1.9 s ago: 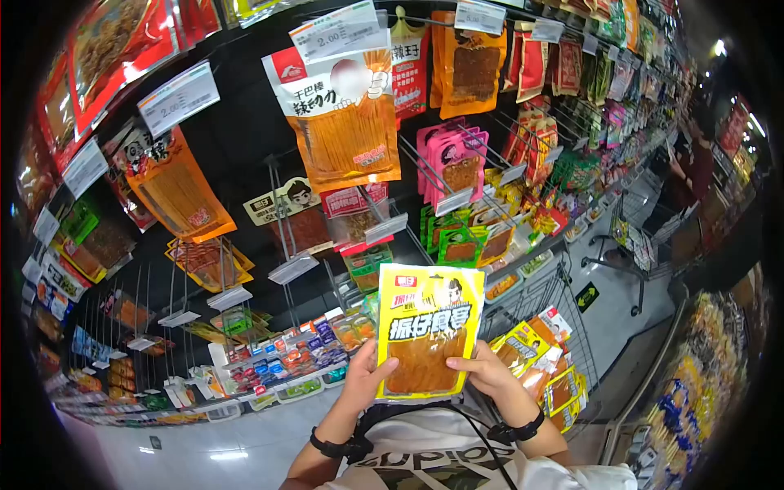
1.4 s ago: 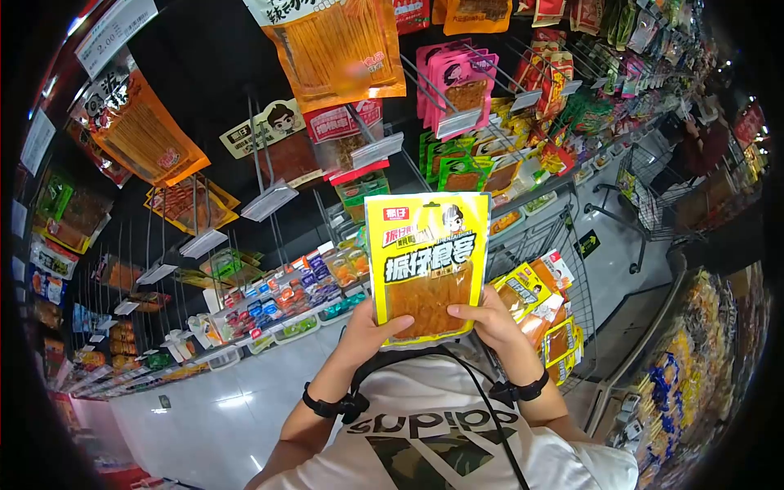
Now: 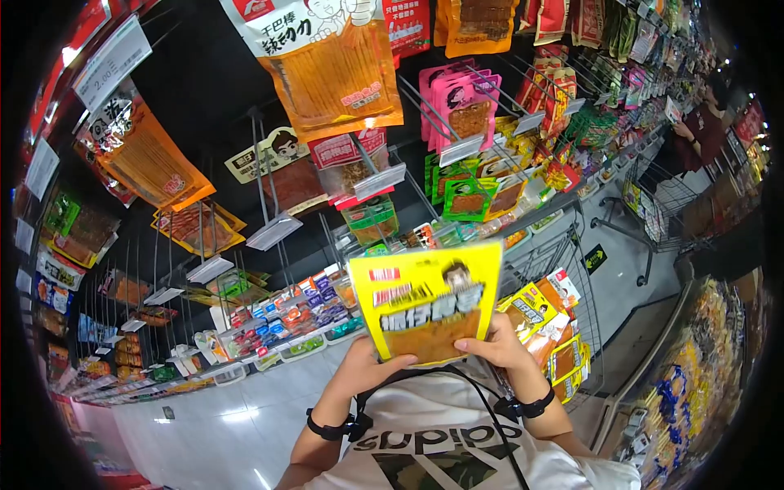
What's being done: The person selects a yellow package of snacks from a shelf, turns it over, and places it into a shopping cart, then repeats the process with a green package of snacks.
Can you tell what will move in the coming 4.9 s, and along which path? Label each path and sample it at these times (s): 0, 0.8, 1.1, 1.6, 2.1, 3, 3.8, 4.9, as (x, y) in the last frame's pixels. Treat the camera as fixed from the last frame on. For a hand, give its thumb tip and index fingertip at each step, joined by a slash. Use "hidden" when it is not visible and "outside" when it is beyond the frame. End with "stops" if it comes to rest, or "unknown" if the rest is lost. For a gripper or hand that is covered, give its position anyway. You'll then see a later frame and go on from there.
yellow snack package: (426, 306) (443, 389) (450, 329) (450, 329) (449, 363) (550, 308) (559, 287) (598, 253)
wire shopping cart: (541, 316) (541, 316) (541, 316) (541, 316) (541, 316) (541, 316) (541, 316) (594, 272)
left hand: (408, 362)/(412, 341) (420, 359)/(430, 337) (420, 356)/(430, 339) (421, 359)/(428, 342) (432, 359)/(435, 343) (469, 341)/(475, 324) (498, 314)/(499, 296) (485, 301)/(481, 287)
right hand: (458, 349)/(452, 331) (465, 359)/(455, 346) (473, 345)/(464, 332) (470, 349)/(466, 331) (478, 364)/(468, 346) (558, 312)/(561, 312) (567, 308)/(567, 303) (562, 282)/(566, 276)

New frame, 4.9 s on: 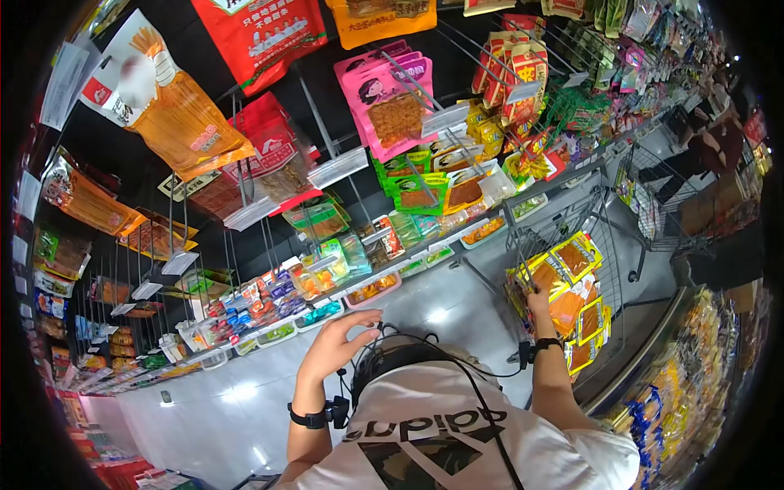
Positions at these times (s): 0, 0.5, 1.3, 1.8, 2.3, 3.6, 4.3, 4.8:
green snack package: (419, 195) (419, 195) (415, 193) (414, 195) (441, 219) (422, 251) stops
wire shopping cart: (566, 279) (578, 253) stops
left hand: (378, 334)/(379, 316) (356, 302)/(358, 282) (418, 295)/(407, 280) (392, 301)/(383, 285) (363, 293)/(362, 276) (403, 275)/(399, 265) (411, 286)/(409, 275) (419, 286)/(413, 272)
right hand: (524, 289)/(531, 282) (513, 245)/(511, 244) (440, 174)/(436, 171) (437, 190)/(430, 186) (453, 202)/(445, 200) (446, 258)/(434, 245) (437, 263)/(432, 253) (437, 265)/(430, 247)

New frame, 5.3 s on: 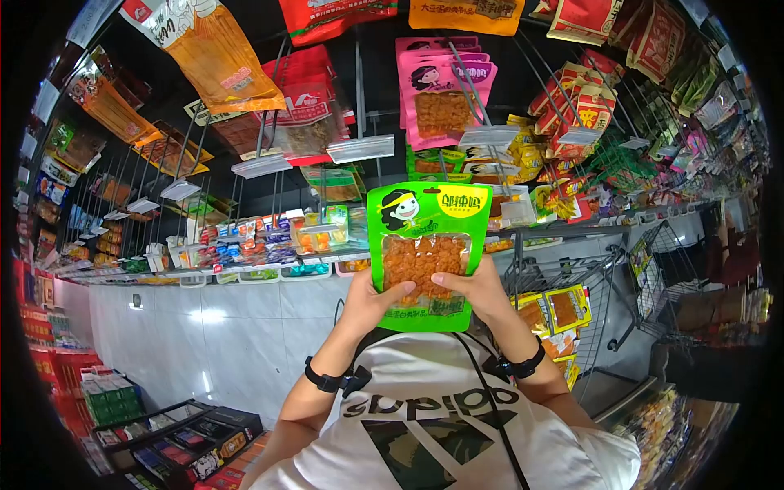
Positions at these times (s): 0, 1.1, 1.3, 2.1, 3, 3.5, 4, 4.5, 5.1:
green snack package: (426, 257) (496, 264) (493, 261) (445, 275) (559, 332) (541, 312) (570, 306) stops
left hand: (412, 286)/(411, 270) (484, 283)/(494, 266) (484, 282)/(492, 260) (425, 292)/(431, 276) (444, 294)/(458, 288) (466, 278)/(472, 277) (491, 282)/(499, 277) (483, 276)/(492, 271) (395, 285)/(412, 274)
right hand: (436, 277)/(435, 256) (519, 282)/(509, 253) (515, 277)/(505, 252) (459, 307)/(456, 295) (561, 344)/(561, 342) (541, 320)/(538, 319) (573, 318)/(570, 315) (571, 312)/(570, 308) (517, 222)/(512, 218)

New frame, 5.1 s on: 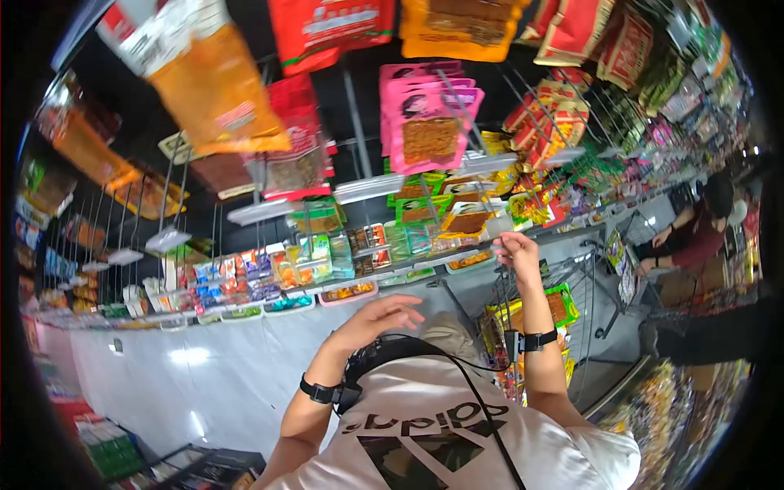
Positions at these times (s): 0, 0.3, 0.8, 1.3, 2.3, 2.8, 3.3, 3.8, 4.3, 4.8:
green snack package: (423, 212) (423, 212) (412, 211) (423, 233) (455, 316) (477, 294) (455, 350) (468, 256) (482, 354) (463, 349)
left hand: (407, 317)/(420, 303) (368, 305)/(378, 286) (378, 299)/(385, 284) (380, 299)/(390, 285) (422, 338)/(430, 321) (450, 304)/(456, 296) (439, 330)/(449, 318) (445, 304)/(444, 283) (454, 320)/(454, 311) (439, 342)/(449, 325)
right hand: (507, 238)/(501, 235) (462, 209)/(459, 204) (440, 209)/(435, 204) (444, 234)/(441, 231) (519, 298)/(513, 284) (480, 337)/(486, 311) (484, 329)/(473, 316) (498, 304)/(486, 281) (497, 322)/(483, 302) (482, 343)/(474, 321)

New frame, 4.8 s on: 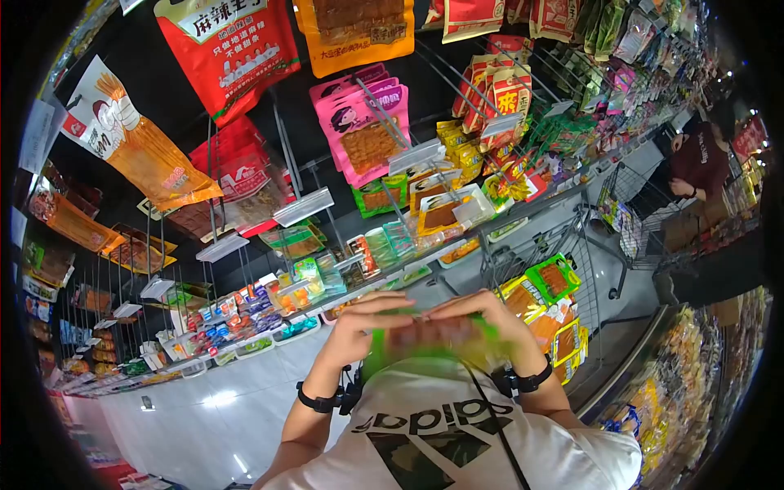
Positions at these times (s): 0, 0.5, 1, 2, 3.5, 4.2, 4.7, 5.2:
green snack package: (435, 341) (458, 277) (510, 336) (463, 272) (472, 254) (551, 250) (563, 255) (563, 273)
left hand: (402, 337)/(408, 319) (436, 326)/(439, 315) (463, 327)/(468, 312) (449, 320)/(446, 304) (455, 292)/(457, 285) (500, 316)/(503, 296) (488, 289)/(489, 282) (491, 301)/(494, 287)
right hand: (451, 332)/(437, 312) (488, 314)/(473, 302) (511, 308)/(496, 303) (503, 285)/(494, 270) (500, 267)/(498, 267) (541, 256)/(532, 266) (563, 257)/(547, 254) (573, 288)/(574, 284)

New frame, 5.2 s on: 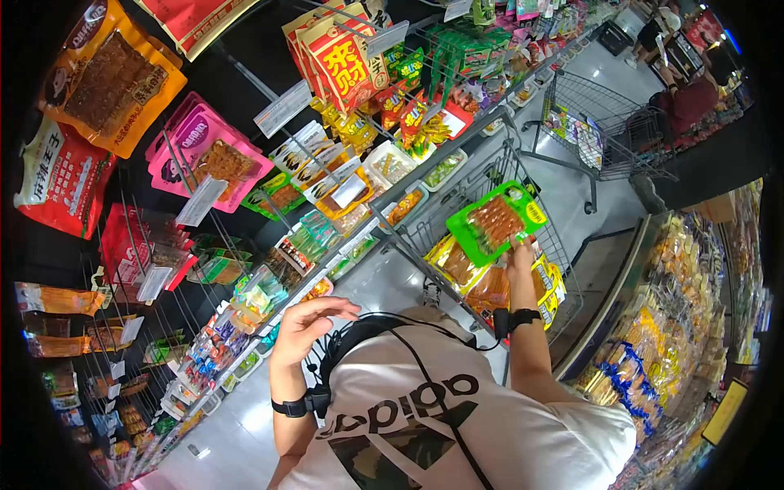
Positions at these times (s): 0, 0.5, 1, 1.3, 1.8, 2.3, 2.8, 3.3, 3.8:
green snack package: (496, 222) (465, 252) (454, 259) stops
green snack package: (277, 197) (277, 197) (277, 197) (277, 197) (277, 197) (273, 206) (287, 218) (307, 240) (336, 309)
left hand: (331, 326)/(345, 301) (354, 329)/(365, 301) (331, 323)/(343, 297) (302, 331)/(315, 308) (256, 370)/(258, 346) (257, 414)/(254, 392) (254, 409)/(252, 382) (249, 402)/(253, 379) (253, 371)/(255, 355)
right hand: (514, 236)/(515, 230) (482, 264)/(482, 261) (467, 263)/(469, 274) (429, 248)/(433, 257) (274, 199)/(274, 199) (277, 186)/(275, 187) (293, 205)/(291, 201) (314, 238)/(314, 229) (343, 302)/(349, 301)

